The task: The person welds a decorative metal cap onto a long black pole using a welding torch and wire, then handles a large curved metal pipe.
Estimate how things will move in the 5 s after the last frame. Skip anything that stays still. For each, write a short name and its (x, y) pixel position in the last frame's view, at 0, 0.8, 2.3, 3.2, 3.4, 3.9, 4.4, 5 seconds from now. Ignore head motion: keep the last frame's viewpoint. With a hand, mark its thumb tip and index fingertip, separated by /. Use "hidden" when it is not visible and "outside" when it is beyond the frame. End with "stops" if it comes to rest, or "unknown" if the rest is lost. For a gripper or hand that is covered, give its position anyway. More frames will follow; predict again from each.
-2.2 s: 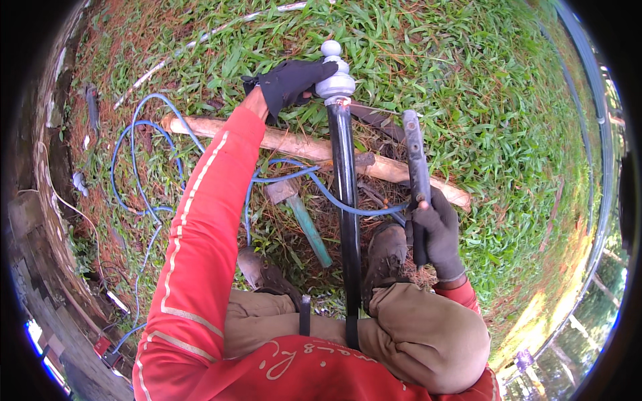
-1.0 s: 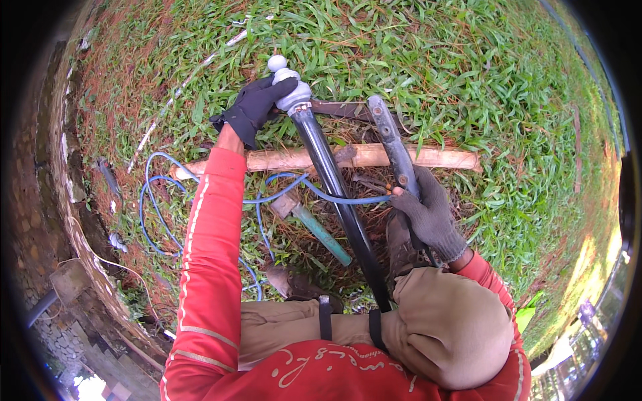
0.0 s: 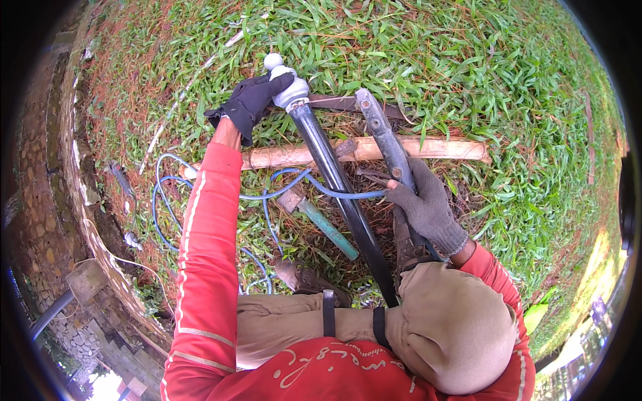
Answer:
welding electrode holder with blue cable: (393, 154) (399, 159) (371, 154) (368, 150) (368, 152) (370, 147) stops
left hand: (288, 74)/(289, 84) (288, 75)/(287, 89) (283, 69)/(275, 81) stops
right hand: (388, 185)/(395, 171) (403, 173)/(399, 177) (368, 195)/(383, 162) (365, 192)/(381, 155) (365, 188)/(382, 160) (368, 189)/(383, 168) stops

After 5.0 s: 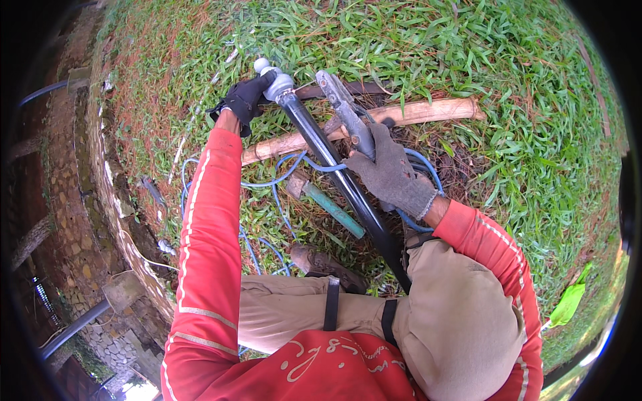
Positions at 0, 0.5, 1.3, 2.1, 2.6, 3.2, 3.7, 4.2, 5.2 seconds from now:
welding electrode holder with blue cable: (349, 118) (350, 118) (345, 122) (344, 122) (346, 118) (345, 120) (342, 121) (380, 106) (383, 114)
silver decorative metal cap: (277, 81) (276, 82) (275, 82) (273, 82) (272, 82) (273, 82) (272, 83) (266, 82) (256, 90)
left hand: (272, 72)/(271, 85) (274, 70)/(274, 83) (274, 71)/(273, 83) (266, 75)/(269, 84) (272, 68)/(274, 84) (272, 68)/(276, 81) (271, 70)/(273, 82) (279, 72)/(284, 80) (277, 70)/(281, 76)
right hand: (351, 157)/(366, 136) (353, 158)/(368, 135) (351, 161)/(363, 124) (348, 160)/(360, 121) (352, 158)/(366, 132) (351, 159)/(363, 135) (350, 159)/(362, 135) (373, 146)/(383, 128) (395, 149)/(402, 113)

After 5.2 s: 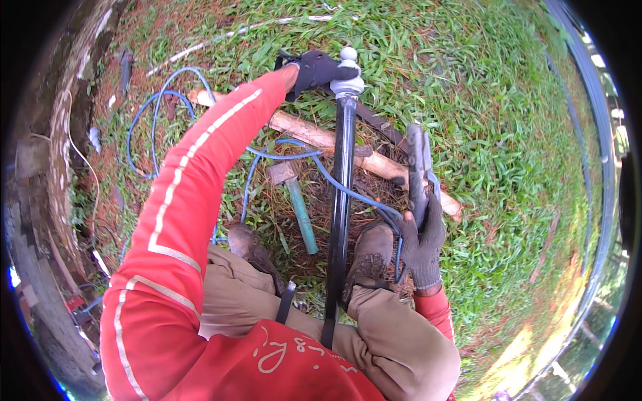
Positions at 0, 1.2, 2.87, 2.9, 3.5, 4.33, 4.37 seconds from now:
welding electrode holder with blue cable: (417, 180) (364, 146) (368, 147) stops
silver decorative metal cap: (347, 77) (310, 77) stops
left hand: (358, 72)/(348, 75) (378, 160)/(392, 168) (381, 161)/(394, 171) (380, 161)/(394, 170) (377, 179)/(397, 174) (384, 162)/(395, 172) (385, 161)/(396, 172)
right hand: (409, 211)/(429, 190) (390, 189)/(381, 140) (390, 192)/(385, 145) (390, 192)/(386, 145) (390, 189)/(382, 149) (393, 189)/(389, 144) (393, 190)/(389, 144)

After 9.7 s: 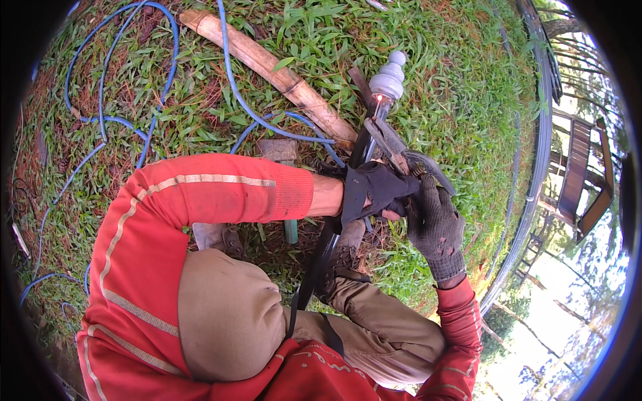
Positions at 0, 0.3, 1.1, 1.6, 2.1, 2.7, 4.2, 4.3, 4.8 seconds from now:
welding electrode holder with blue cable: (404, 162) (405, 163) (409, 142) (460, 175) (474, 80) (377, 55) (92, 173) (84, 175) (106, 187)
left hand: (416, 186)/(415, 193) (416, 186)/(416, 192) (361, 183)/(366, 172) (308, 157)/(318, 122) (415, 164)/(412, 113) (291, 184)/(289, 133) (103, 174)/(92, 172) (103, 180)/(92, 179) (67, 286)/(47, 268)
right hand: (413, 205)/(427, 172) (413, 206)/(427, 173) (409, 207)/(434, 163) (446, 193)/(462, 181) (405, 187)/(474, 114) (348, 174)/(443, 82) (373, 196)/(370, 191) (384, 197)/(382, 192) (456, 292)/(457, 279)

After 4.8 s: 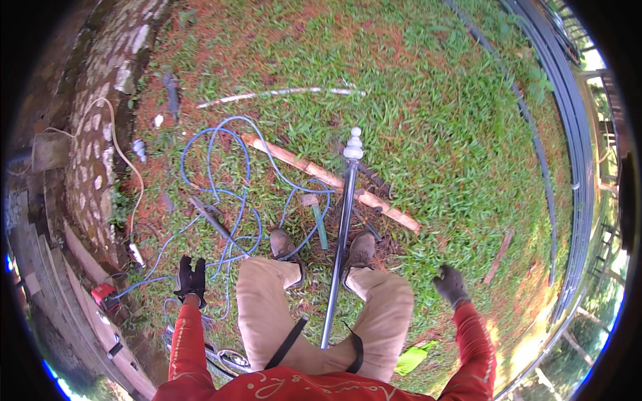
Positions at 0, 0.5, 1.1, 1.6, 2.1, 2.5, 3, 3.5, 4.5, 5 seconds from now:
long black metal pole with curved end: (341, 246) (341, 246) (341, 246) (341, 246) (341, 246) (341, 246) (341, 246) (341, 246) (264, 390) (273, 382)
left hand: (202, 260)/(187, 256) (195, 345)/(189, 334) outside outside/(428, 398) (455, 391)/(455, 388) (432, 397)/(432, 392) outside outside outside outside
right hand: (435, 278)/(440, 269) (494, 282)/(497, 278) (472, 250)/(473, 248) (476, 267)/(478, 266) (401, 352)/(401, 345) (350, 362)/(347, 351) (237, 330)/(239, 323) (174, 339)/(174, 335) (185, 335)/(181, 328) (193, 323)/(191, 319)

